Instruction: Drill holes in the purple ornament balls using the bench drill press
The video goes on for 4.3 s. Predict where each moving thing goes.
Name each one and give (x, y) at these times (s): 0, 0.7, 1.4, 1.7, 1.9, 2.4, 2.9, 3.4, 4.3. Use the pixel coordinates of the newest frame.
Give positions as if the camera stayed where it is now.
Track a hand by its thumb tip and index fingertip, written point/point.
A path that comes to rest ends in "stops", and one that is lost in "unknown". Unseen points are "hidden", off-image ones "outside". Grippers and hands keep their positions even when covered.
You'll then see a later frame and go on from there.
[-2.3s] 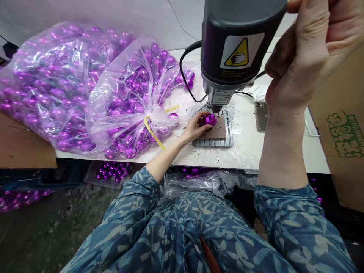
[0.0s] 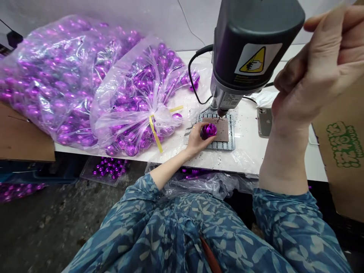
shiny purple ornament ball: (177, 118) hidden hidden (185, 115) (185, 105) (205, 123) (214, 123) (218, 126) (217, 126)
drill press feed lever: (270, 84) (265, 84) (270, 84) (271, 84) (272, 84) (272, 85) (274, 87) (272, 86) (263, 97)
left hand: (216, 137)/(209, 126) (187, 113)/(190, 111) (187, 115)/(188, 112) (186, 121)/(186, 110) (187, 103)/(187, 98) (206, 123)/(202, 115) (216, 128)/(212, 117) (223, 133)/(218, 120) (222, 133)/(216, 122)
right hand: outside/(305, 33) (349, 9)/(303, 36) (349, 11)/(303, 39) (336, 16)/(302, 41) (335, 17)/(300, 41) (335, 19)/(300, 42) (341, 23)/(300, 46) (342, 21)/(297, 43) (290, 111)/(276, 104)

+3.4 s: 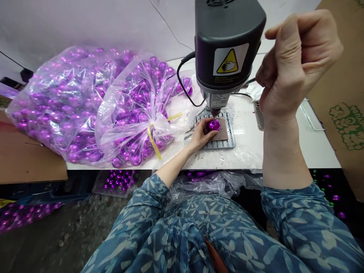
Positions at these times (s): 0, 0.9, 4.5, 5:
large clear bag of purple balls with yellow tie: (101, 107) (101, 107) (93, 89) (96, 91)
drill press feed lever: (251, 81) (247, 92) hidden (253, 70)
left hand: (220, 132)/(214, 120) (220, 131)/(212, 121) outside/(11, 66) unknown
right hand: (293, 16)/(266, 39) (274, 101)/(262, 97) outside/(271, 22) outside/(272, 24)

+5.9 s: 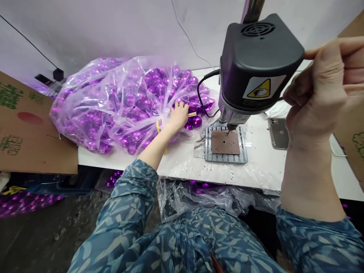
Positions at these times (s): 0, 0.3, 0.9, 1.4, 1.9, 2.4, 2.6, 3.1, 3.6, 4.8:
shiny purple ornament ball: hidden hidden hidden (202, 134) (209, 132) (222, 134) (223, 136) (221, 136) (226, 139) (225, 138)
drill press feed lever: (281, 99) (281, 99) (281, 101) (278, 101) (279, 103) (280, 103) (279, 103) (279, 103) (279, 104) (272, 113)
left hand: (183, 114)/(189, 111) (175, 119)/(181, 108) (200, 117)/(203, 106) (195, 129)/(201, 128) (210, 130)/(206, 126) (226, 138)/(221, 128) (228, 143)/(223, 130) (226, 143)/(221, 130) (232, 147)/(227, 134) (230, 145)/(225, 133)
right hand: (337, 42)/(305, 57) (339, 39)/(305, 57) (338, 40)/(305, 58) (336, 43)/(305, 57) (342, 46)/(303, 61) (350, 50)/(301, 61) (339, 52)/(300, 57) (338, 52)/(304, 59) (345, 50)/(299, 64) (317, 112)/(297, 115)

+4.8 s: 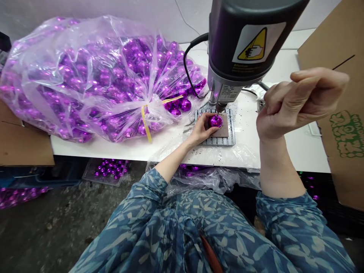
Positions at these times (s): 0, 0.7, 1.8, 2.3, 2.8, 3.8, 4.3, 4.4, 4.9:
shiny purple ornament ball: (185, 105) (185, 105) (185, 105) (186, 101) (203, 119) (216, 121) stops
drill press feed lever: (264, 86) (260, 90) hidden (274, 68) (273, 71) (267, 80) (264, 85) (264, 86) (262, 89)
left hand: (220, 128)/(215, 116) (220, 128)/(215, 116) (204, 175)/(205, 161) (189, 107)/(191, 99) (204, 119)/(202, 113) (219, 128)/(214, 116) stops
right hand: (312, 81)/(290, 88) (286, 105)/(270, 98) unknown

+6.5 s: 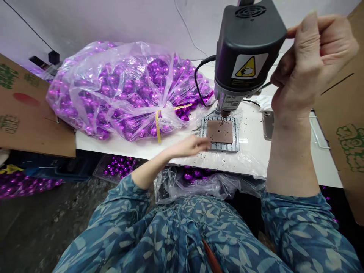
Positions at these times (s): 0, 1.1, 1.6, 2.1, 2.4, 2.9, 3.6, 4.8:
shiny purple ornament ball: hidden (205, 125) (206, 126) (207, 120) (213, 121) (217, 124) (220, 128) (220, 128)
drill press feed lever: (266, 85) (265, 85) (265, 85) (265, 85) (265, 85) (265, 85) (262, 89) (258, 100)
left hand: (199, 154)/(203, 144) (200, 121)/(205, 121) (204, 121)/(205, 119) (209, 119)/(207, 114) (215, 121)/(212, 116) (220, 129)/(216, 120) (224, 135)/(219, 123) (224, 136)/(220, 124)
right hand: (317, 11)/(289, 38) (311, 12)/(287, 40) (319, 12)/(292, 41) (314, 15)/(291, 42) (314, 16)/(291, 40) (310, 18)/(292, 39) (326, 34)/(290, 57) (280, 116)/(265, 114)

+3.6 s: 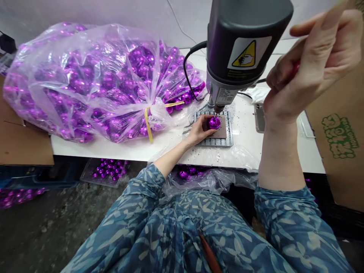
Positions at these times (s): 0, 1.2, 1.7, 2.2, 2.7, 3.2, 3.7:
shiny purple ornament ball: (214, 123) (214, 123) (207, 126) hidden hidden hidden hidden
shiny purple ornament ball: hidden hidden hidden hidden hidden (180, 111) (182, 133)
drill press feed lever: (262, 81) (254, 93) (261, 78) (262, 79) (264, 77) (264, 78) (264, 80)
left hand: (218, 130)/(213, 118) (218, 131)/(214, 118) (212, 133)/(206, 122) (195, 187)/(198, 178) (187, 101)/(190, 95) (183, 113)/(183, 103) (185, 134)/(183, 127)
right hand: (347, 7)/(293, 41) (279, 111)/(262, 108) outside/(292, 25) outside/(288, 29) outside/(288, 32) outside/(288, 34) outside/(288, 34)

